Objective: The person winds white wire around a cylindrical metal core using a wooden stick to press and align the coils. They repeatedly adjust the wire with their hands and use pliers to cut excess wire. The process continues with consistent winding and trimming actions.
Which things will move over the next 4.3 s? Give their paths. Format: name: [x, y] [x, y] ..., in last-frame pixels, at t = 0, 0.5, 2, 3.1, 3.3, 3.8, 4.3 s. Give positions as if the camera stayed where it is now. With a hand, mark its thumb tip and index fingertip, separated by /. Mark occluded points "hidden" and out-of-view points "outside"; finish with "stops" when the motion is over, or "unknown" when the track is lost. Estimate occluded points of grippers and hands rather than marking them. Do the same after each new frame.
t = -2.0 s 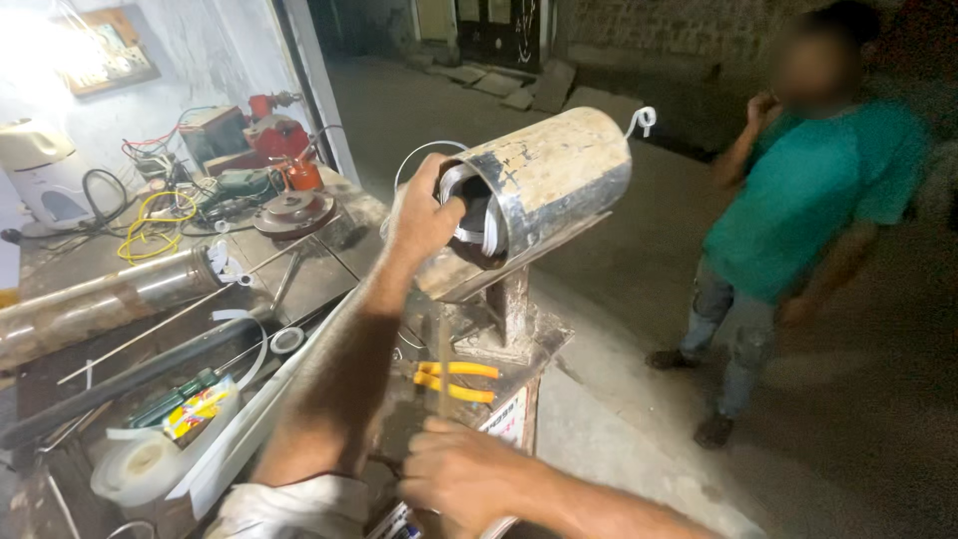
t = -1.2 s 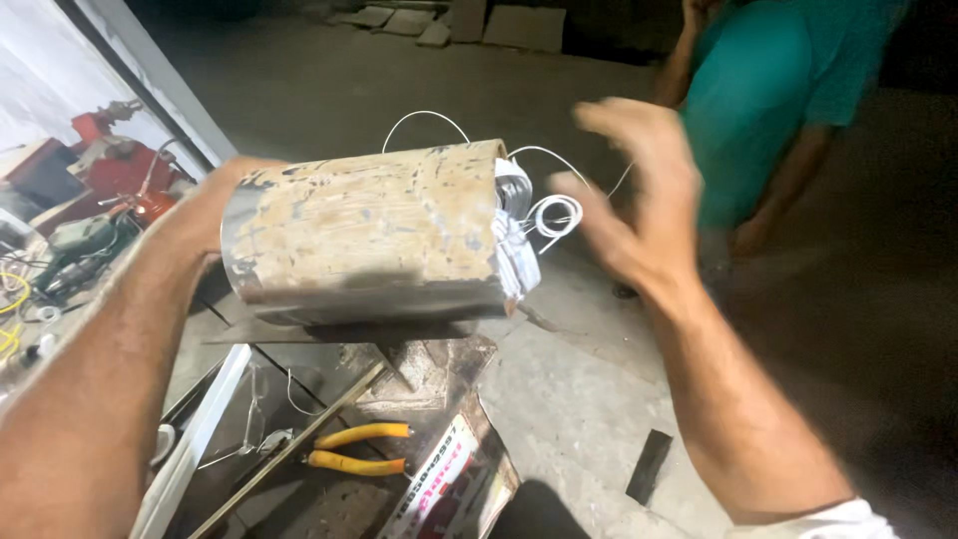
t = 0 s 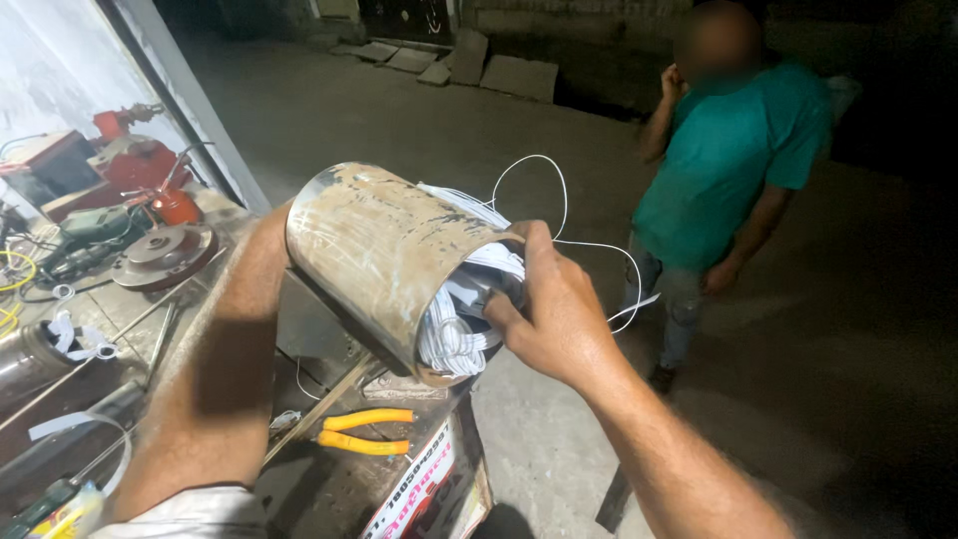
cylindrical metal stator with white wire coils: [404, 269] [402, 258] [370, 282] [370, 282] [370, 282] [370, 282] [380, 260]
long wooden stick: [307, 419] [307, 419] outside outside outside outside [647, 413]
left hand: [355, 200]/[374, 200] [330, 175]/[349, 171] outside outside outside [380, 315]/[353, 233] [411, 292]/[437, 237]
right hand: [496, 302]/[511, 238] [496, 278]/[516, 225] outside outside outside outside [576, 363]/[549, 314]

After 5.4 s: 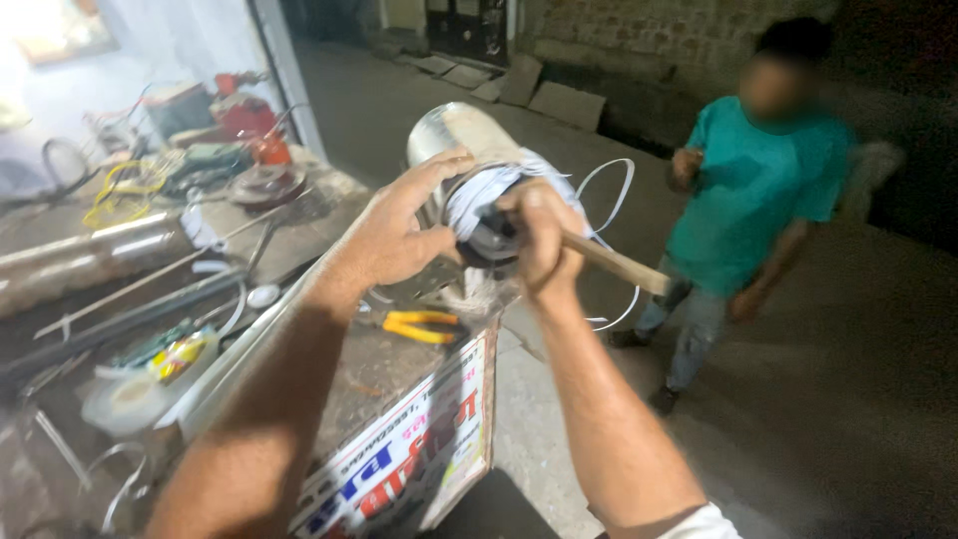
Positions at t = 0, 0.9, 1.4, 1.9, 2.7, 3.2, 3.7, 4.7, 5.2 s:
long wooden stick: [561, 237] [349, 354] [348, 348] [322, 343] stops
yellow-handled pliers: [406, 323] [406, 323] [427, 325] [480, 358] [607, 243] [569, 229] [560, 236] [572, 205] [581, 202]
left hand: [449, 234]/[467, 160] [351, 394]/[336, 367] [377, 394]/[355, 368] [480, 249]/[405, 199] [479, 234]/[413, 187] [489, 239]/[418, 189] [489, 247]/[427, 181] [496, 253]/[541, 160] [485, 259]/[525, 158]
right hand: [535, 198]/[507, 210] [366, 346]/[365, 317] [416, 346]/[427, 325] [480, 373]/[487, 382] [649, 276]/[656, 265] [606, 258]/[622, 246] [609, 277]/[619, 246] [613, 217]/[631, 209] [614, 218]/[612, 202]

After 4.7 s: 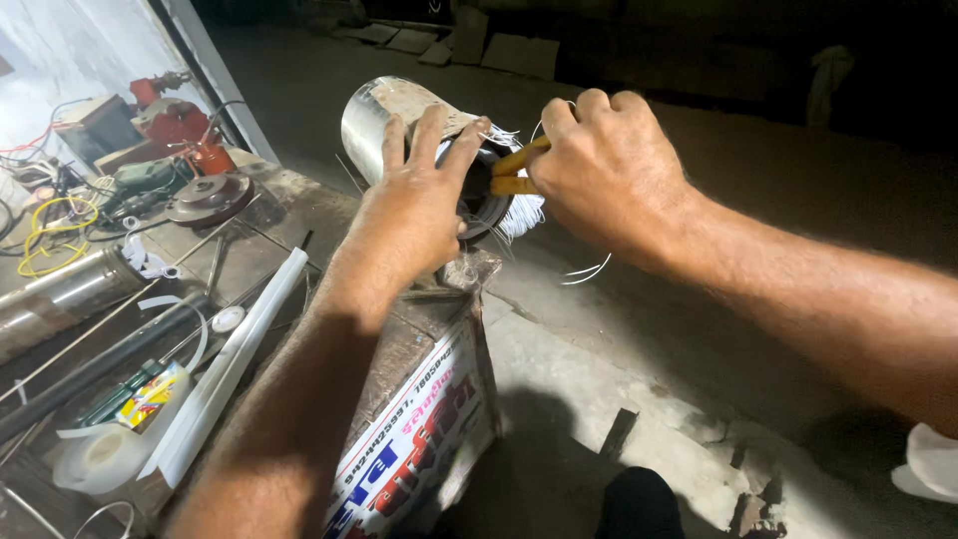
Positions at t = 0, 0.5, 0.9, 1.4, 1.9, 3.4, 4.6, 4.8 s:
yellow-handled pliers: [512, 172] [522, 168] [708, 229] [710, 415] [454, 377] [501, 195] [460, 181] [460, 180]
translucent white plastic liner sheet: hidden hidden [516, 221] [528, 378] [372, 318] [370, 309] stops
left hand: [453, 235]/[483, 126] [441, 243]/[464, 126] [441, 233]/[466, 130] [412, 233]/[396, 134] [362, 395]/[352, 342] [404, 218]/[349, 138] [406, 221]/[365, 131] [425, 246]/[421, 132]
right hand: [568, 178]/[585, 166] [568, 179]/[564, 162] [759, 272]/[760, 248] [674, 449]/[676, 419] [448, 396]/[452, 403] [540, 209]/[547, 190] [503, 180]/[512, 164] [496, 178]/[513, 171]

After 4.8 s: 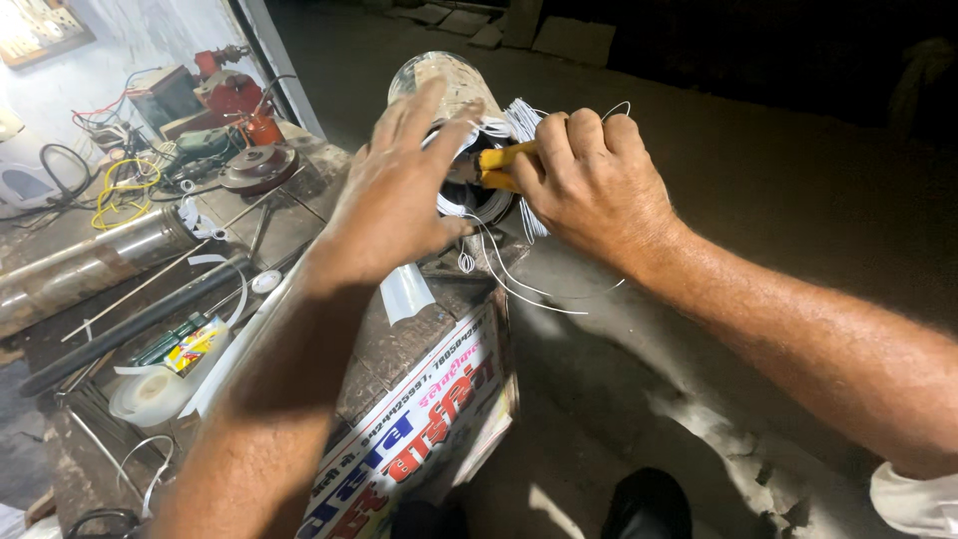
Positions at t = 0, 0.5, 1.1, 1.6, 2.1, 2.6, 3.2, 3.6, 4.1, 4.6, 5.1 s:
long wooden stick: [333, 300] [333, 300] [333, 300] [333, 300] [333, 300] [311, 325] [291, 347] [286, 356] [347, 347] stops
yellow-handled pliers: [500, 168] [499, 173] [507, 188] [534, 198] [545, 424] [428, 356] [422, 322] [401, 309] stops
translucent white plastic liner sheet: hidden hidden [460, 195] [471, 202] [362, 457] [384, 290] [390, 285] stops
small brown wooden wedge: hidden hidden hidden hidden hidden hidden hidden hidden [312, 298] [393, 309] [508, 184]
left hand: [460, 232]/[466, 116] [451, 232]/[485, 112] [441, 225]/[474, 111] [429, 186]/[474, 113] [440, 192]/[460, 115] [352, 339]/[350, 301] [294, 376]/[289, 370] [309, 359]/[318, 346] [314, 305]/[315, 317] [387, 303]/[396, 306] [455, 266]/[447, 248]
right hand: [538, 168]/[556, 162] [545, 165]/[563, 156] [556, 181]/[580, 183] [596, 202]/[595, 182] [584, 452]/[586, 417] [424, 373]/[433, 392] [428, 352]/[442, 325] [407, 351]/[412, 316] [427, 386]/[422, 354] [429, 374]/[409, 352] [543, 208]/[533, 203]

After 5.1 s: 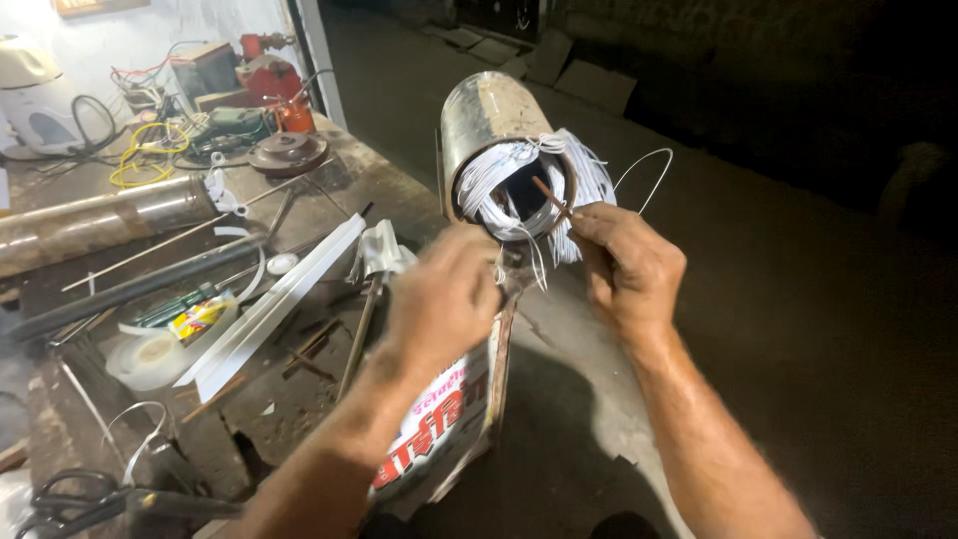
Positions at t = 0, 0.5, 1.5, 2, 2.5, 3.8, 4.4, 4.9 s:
long wooden stick: [361, 335] [361, 335] [361, 335] [361, 335] [361, 335] [343, 362] [593, 344] [648, 375]
small brown wooden wedge: [552, 199] [547, 208] [513, 220] stops
left hand: [492, 268]/[487, 249] [518, 287]/[505, 274] [507, 291]/[485, 284] [498, 286]/[476, 281] [505, 279]/[492, 269] [345, 372]/[351, 371] [464, 436]/[455, 404] [496, 207]/[427, 164]
right hand: [582, 226]/[576, 220] [572, 242]/[570, 235] [540, 253]/[532, 242] [532, 257]/[523, 238] [531, 246]/[510, 219] [410, 433]/[413, 427] [582, 340]/[534, 370] [664, 408]/[624, 368]

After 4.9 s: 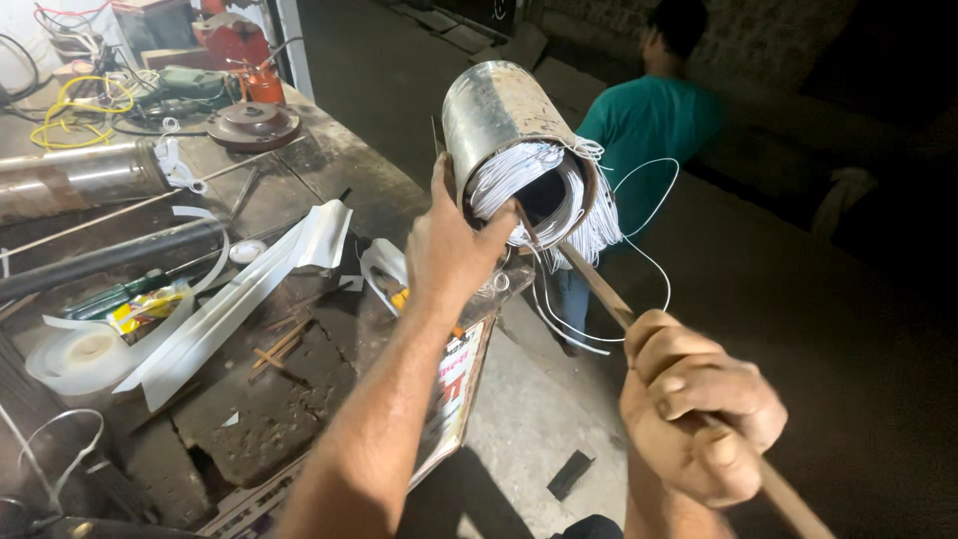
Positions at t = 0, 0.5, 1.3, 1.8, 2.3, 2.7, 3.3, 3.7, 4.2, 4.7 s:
long wooden stick: [696, 404] [609, 365] [671, 382] [762, 417] [761, 388] [746, 363] [686, 357] [628, 349] [605, 343] [643, 385]
left hand: [512, 204]/[436, 149] [504, 212]/[438, 149] [508, 212]/[435, 149] [534, 255]/[548, 220] [534, 244]/[539, 229] [525, 213]/[514, 223] [521, 219]/[513, 224] [516, 232]/[519, 217] [520, 246]/[524, 214] [522, 228]/[521, 218]
right hand: [719, 443]/[673, 396] [614, 432]/[585, 393] [696, 414]/[659, 394] [791, 443]/[744, 413] [742, 366]/[704, 346] [716, 345]/[675, 320] [650, 331]/[618, 314] [608, 329]/[582, 319] [587, 350]/[571, 331] [592, 346]/[582, 334]

